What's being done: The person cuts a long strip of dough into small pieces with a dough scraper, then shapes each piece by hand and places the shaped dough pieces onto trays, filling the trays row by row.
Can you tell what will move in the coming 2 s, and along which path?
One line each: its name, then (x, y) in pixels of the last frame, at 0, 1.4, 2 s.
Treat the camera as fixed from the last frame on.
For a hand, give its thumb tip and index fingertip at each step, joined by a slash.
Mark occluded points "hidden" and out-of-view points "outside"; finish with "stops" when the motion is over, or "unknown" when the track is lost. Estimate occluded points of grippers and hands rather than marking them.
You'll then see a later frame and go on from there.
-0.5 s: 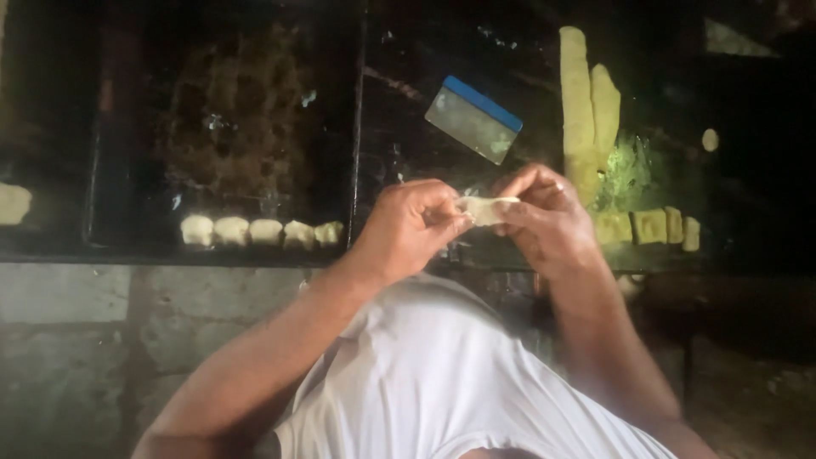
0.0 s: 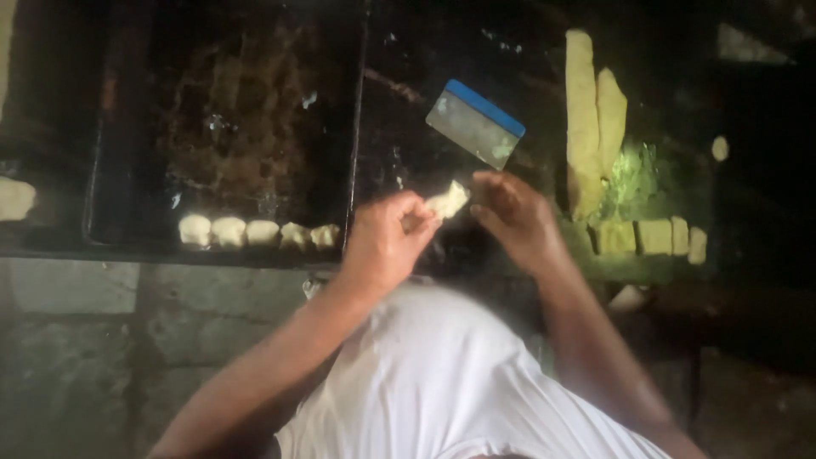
small dough piece: (447, 200) (427, 221) (230, 236)
left hand: (440, 218)/(429, 216) (272, 219)/(244, 170) (85, 285)/(58, 267)
right hand: (481, 207)/(485, 178) (439, 205)/(438, 187) (239, 228)/(230, 207)

